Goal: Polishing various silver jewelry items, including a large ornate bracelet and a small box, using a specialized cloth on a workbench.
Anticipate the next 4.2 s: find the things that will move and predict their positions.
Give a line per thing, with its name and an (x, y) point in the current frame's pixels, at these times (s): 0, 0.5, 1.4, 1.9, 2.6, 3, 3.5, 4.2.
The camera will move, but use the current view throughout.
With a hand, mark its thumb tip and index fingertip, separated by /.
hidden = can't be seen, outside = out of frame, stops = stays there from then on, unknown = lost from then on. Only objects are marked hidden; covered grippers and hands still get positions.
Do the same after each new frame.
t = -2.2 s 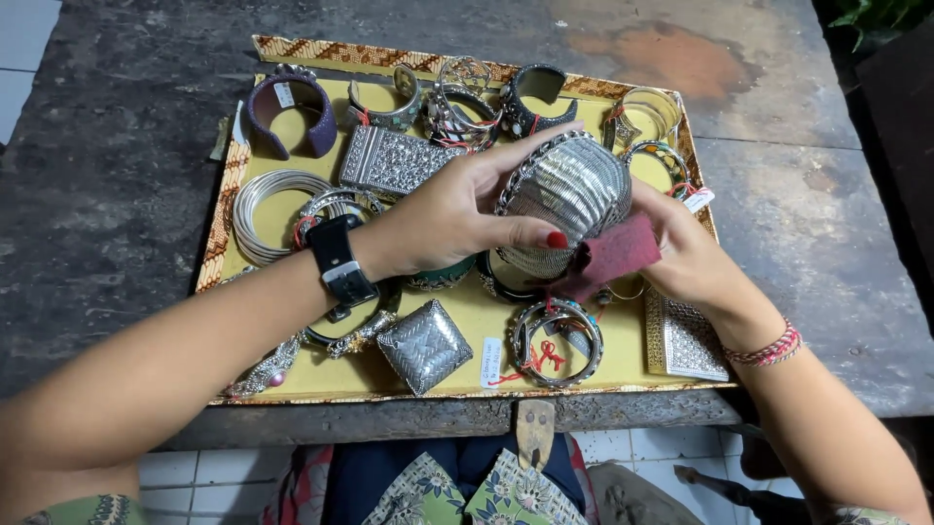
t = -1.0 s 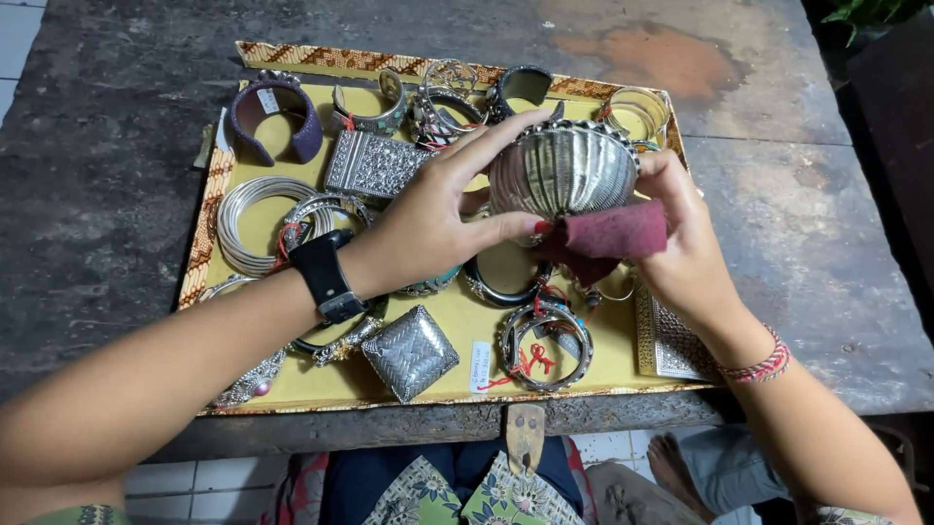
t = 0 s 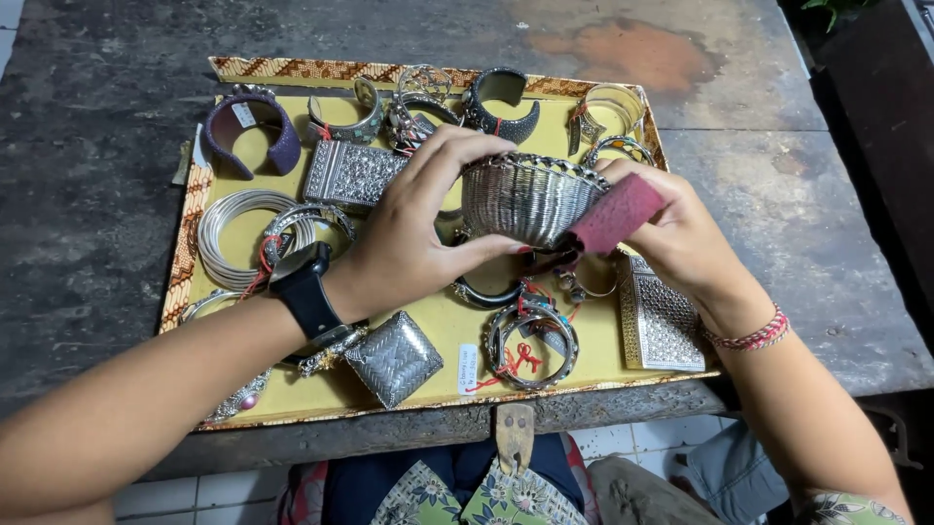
woven silver bowl: (533, 200) (545, 177) (528, 206) (521, 216) (531, 225) (538, 204) (530, 209) (529, 227)
maroon polishing cloth: (610, 219) (614, 214) (596, 223) (573, 239) (555, 265) (619, 223) (604, 224) (539, 276)
left hand: (524, 246)/(509, 149) (521, 242)/(481, 106) (515, 250)/(513, 140) (500, 248)/(526, 156) (489, 242)/(546, 166) (522, 251)/(509, 152) (518, 246)/(517, 155) (514, 251)/(528, 166)
right hand: (590, 212)/(603, 216) (615, 203)/(617, 213) (590, 212)/(590, 183) (569, 221)/(581, 217) (571, 242)/(588, 230) (606, 211)/(605, 185) (594, 201)/(599, 243) (537, 260)/(584, 227)

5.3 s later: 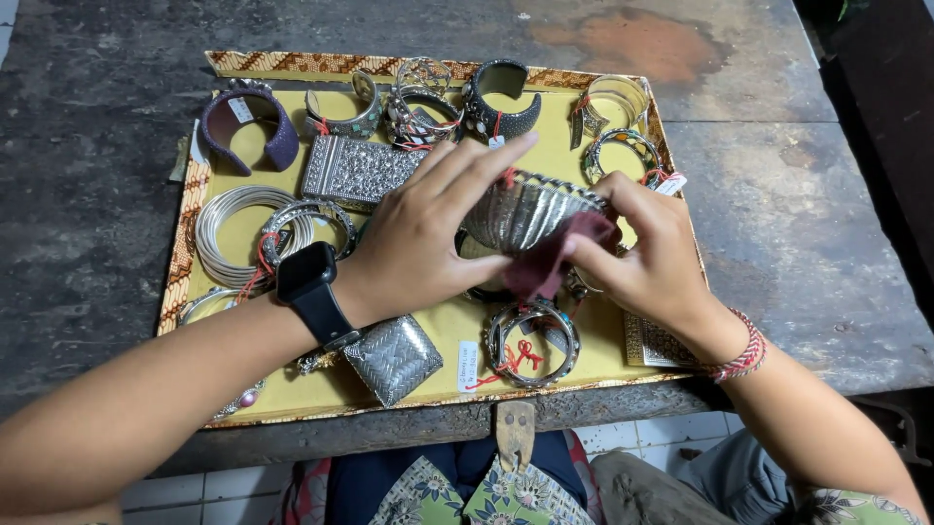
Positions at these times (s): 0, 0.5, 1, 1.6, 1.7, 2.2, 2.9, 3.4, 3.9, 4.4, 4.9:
woven silver bowl: (528, 214) (547, 204) (544, 211) (539, 206) (536, 207) (536, 200) stops
maroon polishing cloth: (555, 257) (560, 266) (554, 268) (566, 254) (592, 221) (591, 229) (617, 205) (628, 194) (635, 194) (636, 201) (629, 207)
left hand: (528, 255)/(528, 138) (522, 255)/(519, 140) (534, 259)/(528, 146) (516, 252)/(524, 143) (513, 256)/(523, 143) (512, 257)/(515, 134) (525, 265)/(502, 148) (529, 261)/(498, 139) (528, 260)/(505, 146) (529, 261)/(502, 139) (527, 257)/(499, 135)
right hand: (559, 242)/(604, 231) (569, 236)/(612, 213) (557, 237)/(623, 229) (596, 219)/(617, 229) (597, 193)/(601, 237) (596, 204)/(587, 186) (614, 183)/(623, 229) (616, 178)/(620, 229) (624, 183)/(623, 230) (628, 184)/(620, 231) (624, 191)/(620, 235)

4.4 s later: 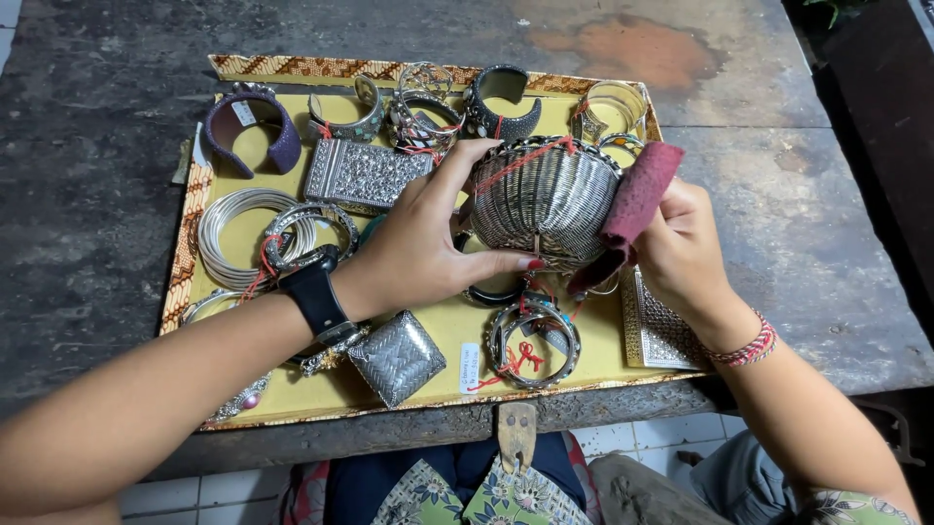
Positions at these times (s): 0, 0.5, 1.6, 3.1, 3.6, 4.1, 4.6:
maroon polishing cloth: (635, 204) (628, 210) (633, 209) (621, 207) (614, 203) (621, 216) (639, 211)
left hand: (530, 264)/(503, 144) (528, 260)/(500, 140) (529, 258)/(497, 136) (529, 241)/(513, 118) (526, 225)/(519, 112) (522, 221)/(518, 115) (538, 274)/(524, 125)
right hand: (626, 188)/(619, 234) (623, 194)/(619, 238) (625, 194)/(623, 239) (612, 194)/(592, 194) (608, 190)/(581, 202) (624, 211)/(596, 204) (637, 175)/(619, 197)

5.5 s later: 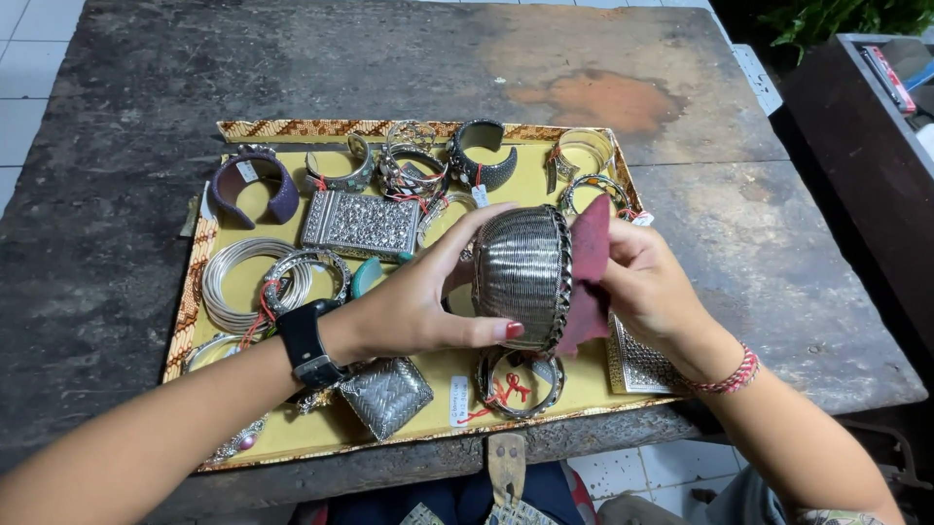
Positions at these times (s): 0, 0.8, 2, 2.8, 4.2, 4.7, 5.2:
woven silver bowl: (521, 277) (519, 320) (513, 317) (510, 310) (519, 297) (525, 311) (534, 330)
maroon polishing cloth: (587, 270) (562, 321) (566, 285) (565, 279) (560, 310) (582, 290) (594, 303)
left hand: (511, 331)/(517, 206) (511, 375)/(543, 271) (512, 335)/(537, 272) (520, 325)/(528, 261) (516, 371)/(524, 227) (508, 388)/(537, 238) (511, 399)/(552, 258)
right hand: (573, 260)/(559, 259) (559, 274)/(561, 275) (561, 272)/(560, 279) (545, 261)/(557, 257) (519, 313)/(510, 250) (557, 250)/(566, 249) (551, 254)/(586, 196)

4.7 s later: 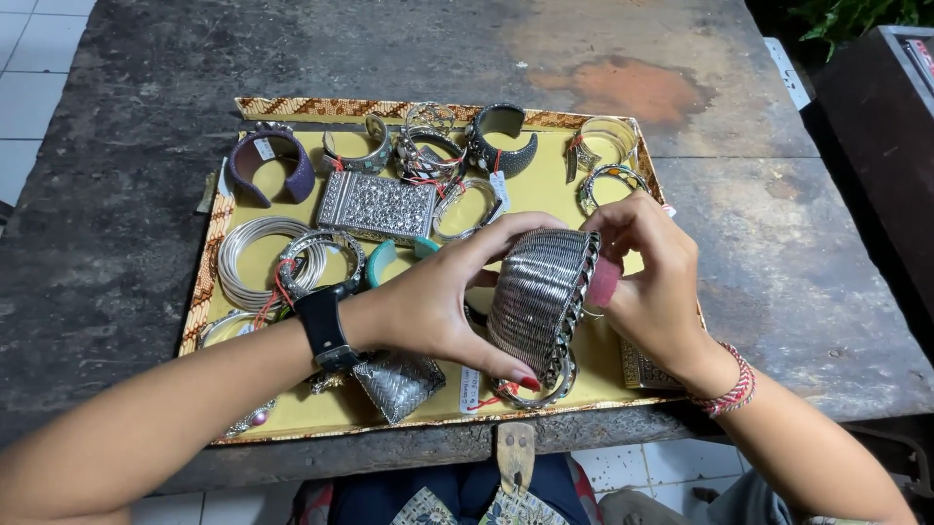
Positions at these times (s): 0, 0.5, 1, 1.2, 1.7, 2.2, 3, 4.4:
woven silver bowl: (543, 302) (552, 322) (556, 293) (549, 305) (538, 310) (537, 322) (521, 264) (513, 231)
maroon polishing cloth: (601, 283) (615, 297) (613, 289) (612, 286) (596, 285) (601, 290) (578, 247) (558, 300)
left hand: (525, 379)/(560, 227) (527, 390)/(574, 249) (549, 375)/(579, 215) (532, 373)/(572, 236) (531, 330)/(560, 250) (536, 332)/(563, 273) (531, 325)/(553, 198) (531, 301)/(517, 160)
right hand: (578, 242)/(588, 241) (572, 245)/(612, 185) (544, 286)/(557, 182) (576, 240)/(616, 155) (565, 249)/(590, 173) (567, 252)/(594, 190) (571, 271)/(551, 303) (570, 297)/(536, 297)

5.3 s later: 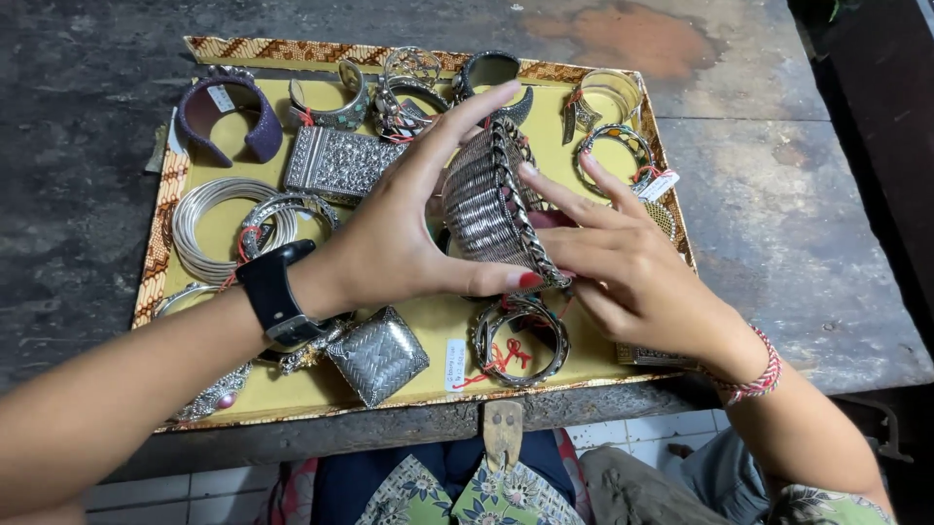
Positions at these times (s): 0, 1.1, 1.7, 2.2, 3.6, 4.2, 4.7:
woven silver bowl: (496, 204) (507, 235) (546, 217) (520, 216) stops
maroon polishing cloth: (549, 222) (575, 265) (639, 167) (591, 165) (577, 231) (575, 226) (578, 238)
left hand: (525, 279)/(510, 92) (528, 316)/(520, 158) (521, 286)/(529, 201) (515, 246)/(523, 181) (521, 267)/(480, 150) (524, 274)/(522, 186) (524, 254)/(522, 183)
right hand: (577, 265)/(533, 269) (568, 270)/(541, 279) (614, 174)/(604, 190) (599, 226)/(582, 205) (562, 255)/(561, 224) (552, 250)/(562, 164) (551, 270)/(567, 142)

